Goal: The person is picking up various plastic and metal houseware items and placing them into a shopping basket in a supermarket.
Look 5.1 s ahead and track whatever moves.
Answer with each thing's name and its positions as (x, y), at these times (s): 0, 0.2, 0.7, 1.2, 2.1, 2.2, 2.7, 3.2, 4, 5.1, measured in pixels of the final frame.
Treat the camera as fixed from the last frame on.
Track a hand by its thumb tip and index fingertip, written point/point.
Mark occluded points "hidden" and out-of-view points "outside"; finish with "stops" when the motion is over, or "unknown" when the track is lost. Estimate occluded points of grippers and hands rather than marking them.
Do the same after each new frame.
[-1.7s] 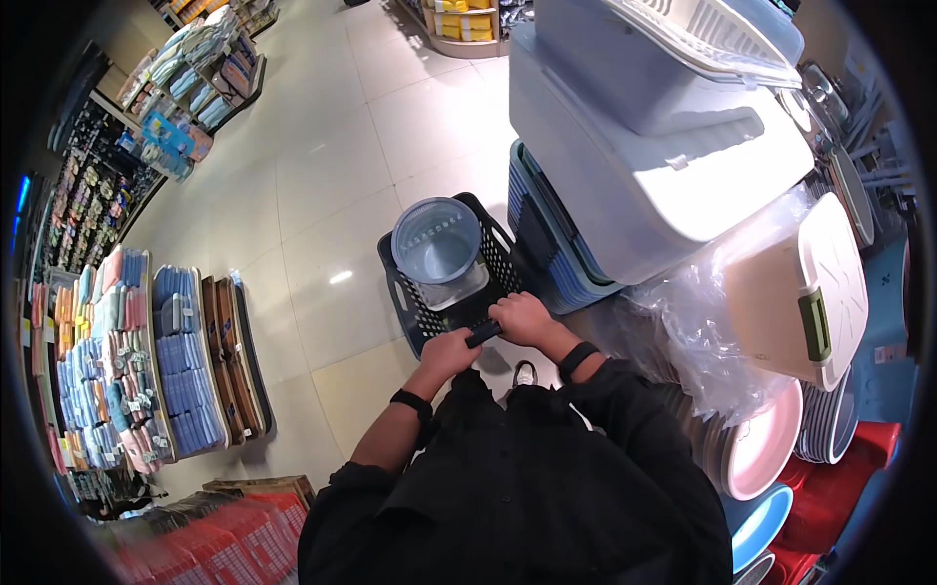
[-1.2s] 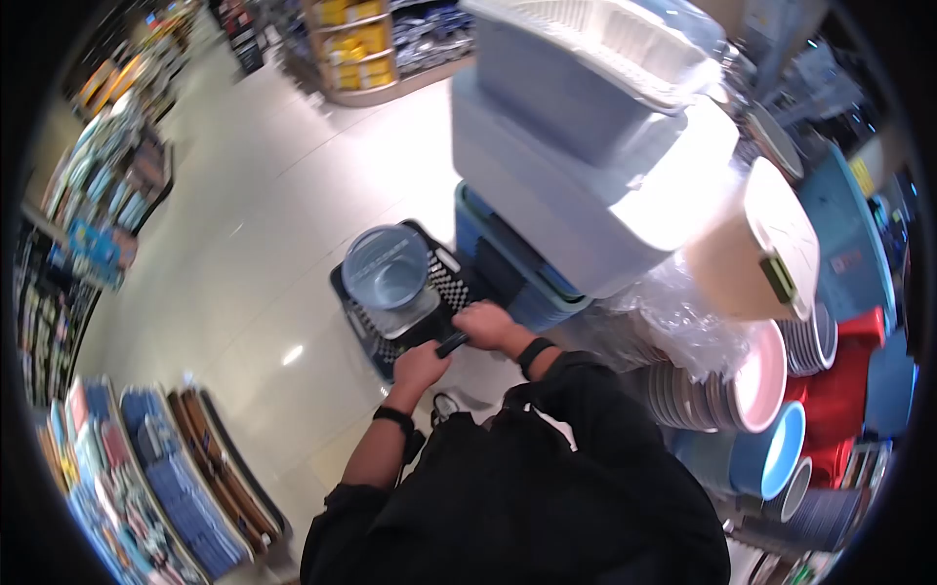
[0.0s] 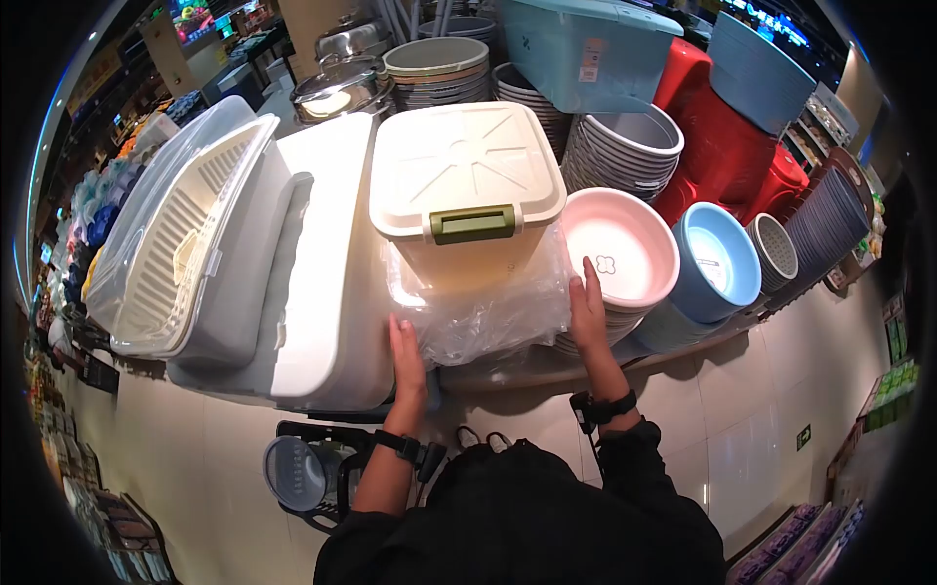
black wheeled shopping basket: (325, 474) (325, 474) (325, 474) (325, 474) (278, 515) (272, 511) (250, 496) (223, 490) (197, 435) (183, 370)
left hand: (399, 319)/(391, 310) (407, 306)/(394, 300) (420, 300)/(392, 293) (417, 410)/(394, 399) (350, 518)/(340, 516) (345, 520)/(337, 519) (316, 517)/(312, 513) (289, 506)/(271, 492) (239, 475)/(223, 455) (214, 415)/(204, 392)
right hand: (574, 276)/(585, 256) (561, 262)/(569, 250) (550, 271)/(562, 257) (511, 362)/(507, 349) (353, 488)/(330, 480) (344, 485)/(336, 480) (314, 484)/(311, 480) (283, 482)/(251, 471) (253, 465)/(240, 452) (222, 407)/(213, 388)

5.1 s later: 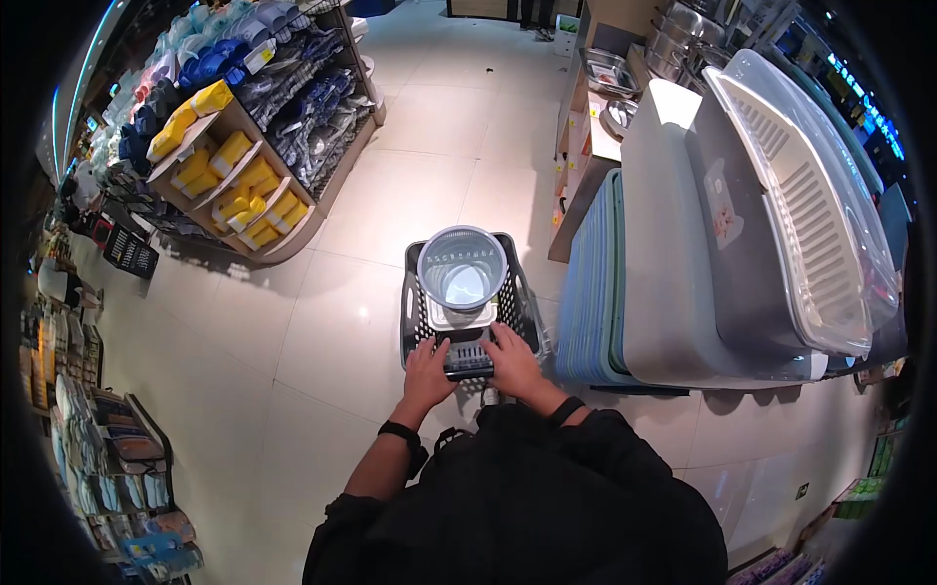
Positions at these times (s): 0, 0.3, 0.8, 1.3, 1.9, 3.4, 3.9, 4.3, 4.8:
black wheeled shopping basket: (467, 307) (466, 286) (468, 255) (477, 230) (482, 210) (486, 185) stops
left hand: (454, 372)/(443, 335) (455, 344)/(447, 313) (451, 291)/(447, 254) (454, 249)/(451, 211) (458, 214)/(458, 184) (468, 166)/(470, 159) (485, 149)/(496, 132) (574, 113)/(586, 114) (628, 84)/(643, 100)
right hand: (491, 366)/(484, 335) (488, 338)/(484, 307) (480, 288)/(482, 257) (480, 260)/(484, 249) (484, 217)/(490, 205) (497, 165)/(517, 144) (535, 224)/(573, 237) (615, 287)/(646, 321) (677, 389)/(690, 426)

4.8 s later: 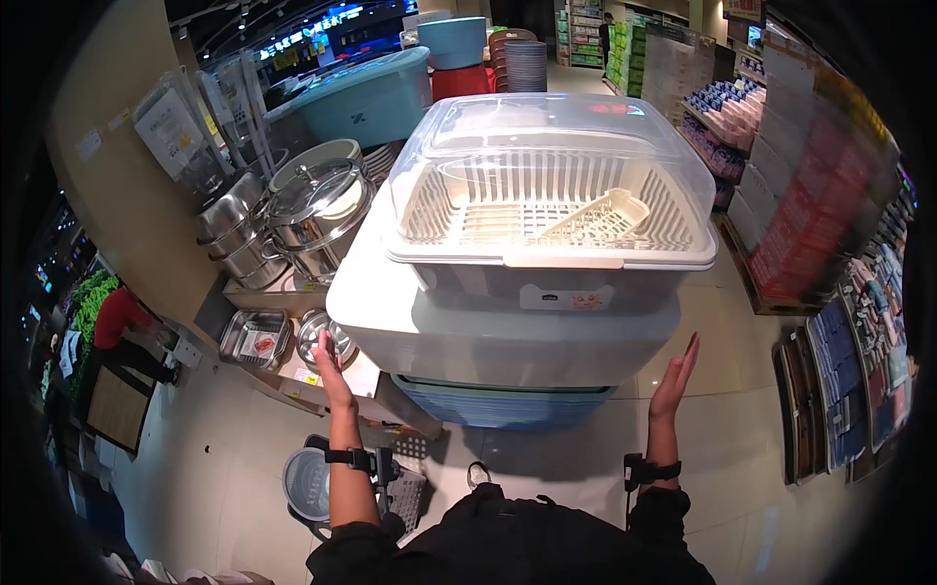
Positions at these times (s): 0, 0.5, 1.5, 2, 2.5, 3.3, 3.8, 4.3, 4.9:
left hand: (310, 345)/(321, 326) (330, 292)/(337, 276) (363, 252)/(400, 228) (319, 287)/(321, 282) (310, 311)/(326, 300) (371, 356)/(395, 358) (361, 408)/(381, 410) (361, 525)/(340, 519) (380, 540)/(377, 537)
right hand: (678, 353)/(696, 334) (695, 333)/(685, 314) (719, 286)/(695, 256) (690, 319)/(677, 298) (688, 324)/(677, 304) (643, 363)/(630, 364) (601, 443)/(591, 445) (476, 465)/(478, 460) (384, 510)/(368, 488)

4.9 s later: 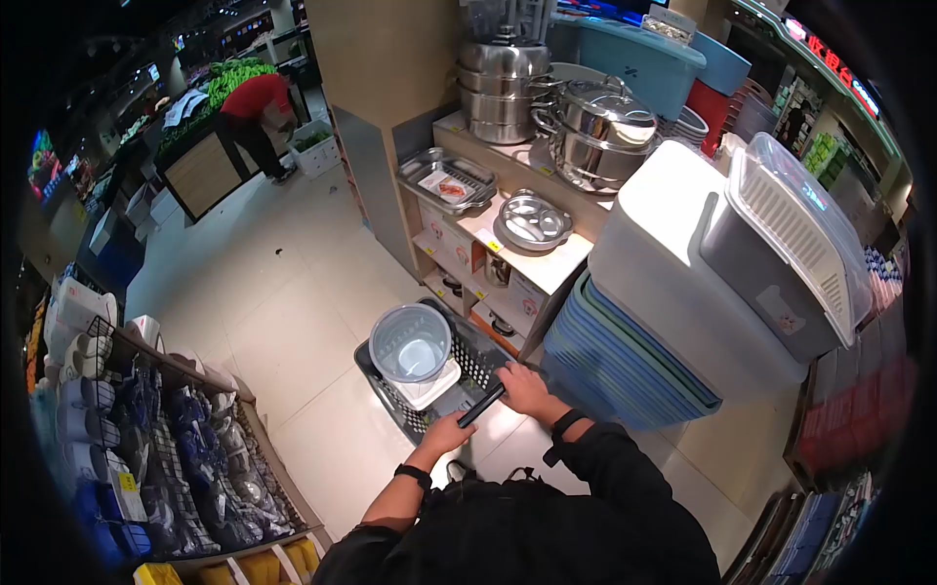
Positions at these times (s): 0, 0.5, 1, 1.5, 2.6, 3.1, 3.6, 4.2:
black wheeled shopping basket: (432, 373) (421, 364) (408, 343) (391, 326) (362, 291) (354, 278) (352, 264) (360, 242)
left hand: (477, 423)/(468, 419) (468, 408)/(447, 374) (436, 369)/(421, 351) (410, 337)/(389, 304) (369, 289)/(360, 278) (355, 273)/(351, 267) (375, 227)/(371, 218) (495, 132)/(510, 149)
right hand: (500, 397)/(498, 369) (482, 374)/(465, 352) (454, 349)/(442, 334) (425, 312)/(414, 296) (386, 271)/(377, 255) (370, 258)/(366, 246) (451, 200)/(466, 195) (611, 196)/(626, 200)

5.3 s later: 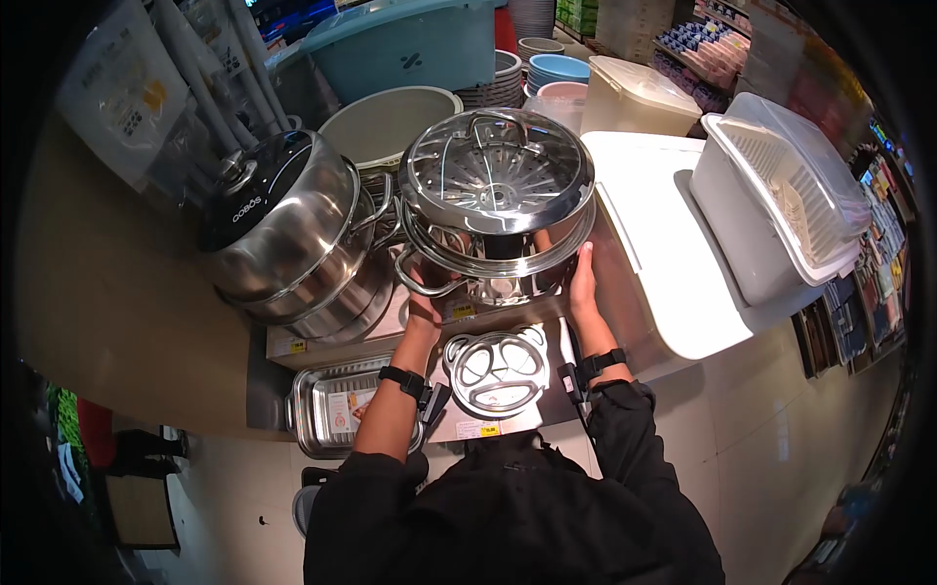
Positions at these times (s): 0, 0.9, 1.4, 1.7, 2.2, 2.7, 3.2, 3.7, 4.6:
black wheeled shopping basket: (329, 494) (329, 494) (329, 494) (329, 494) (329, 494) (355, 523) (334, 513) (325, 509) (321, 508)
left hand: (414, 258)/(449, 247) (259, 350)/(271, 340) (261, 329)/(280, 314) (251, 350)/(270, 333) (297, 505)/(298, 490) (386, 537)/(378, 537) (355, 530)/(349, 532) (332, 519)/(329, 523) (314, 420)/(289, 405)
right hand: (597, 237)/(573, 239) (398, 312)/(407, 297) (384, 294)/(397, 280) (398, 317)/(409, 297) (423, 429)/(421, 398) (438, 465)/(435, 436) (414, 450)/(420, 423) (416, 418)/(420, 395) (407, 416)/(445, 389)

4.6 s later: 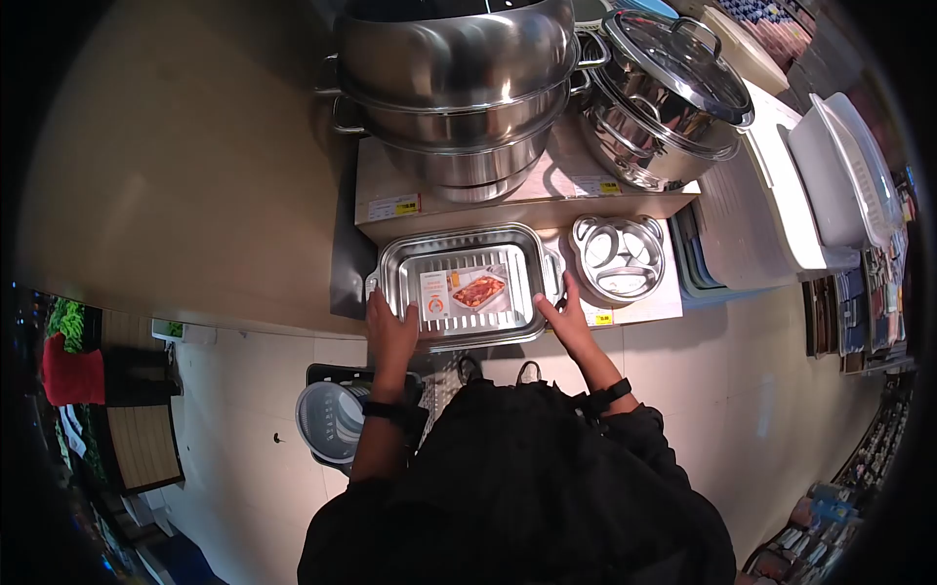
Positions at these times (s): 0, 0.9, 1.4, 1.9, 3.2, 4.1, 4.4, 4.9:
black wheeled shopping basket: (363, 417) (363, 417) (363, 417) (363, 417) (363, 417) (377, 421) (383, 421) (389, 422)
left hand: (412, 303)/(374, 286) (375, 323)/(396, 308) (520, 341)/(509, 302) (581, 275)/(567, 278) (523, 429)/(515, 406) (414, 477)/(410, 483) (430, 481)/(424, 485) (449, 487)/(442, 489)
right hand: (537, 295)/(567, 271) (550, 293)/(569, 285) (671, 305)/(666, 289) (680, 279)/(668, 272) (642, 391)/(638, 409) (611, 457)/(619, 469) (604, 462)/(608, 471) (522, 494)/(526, 482)

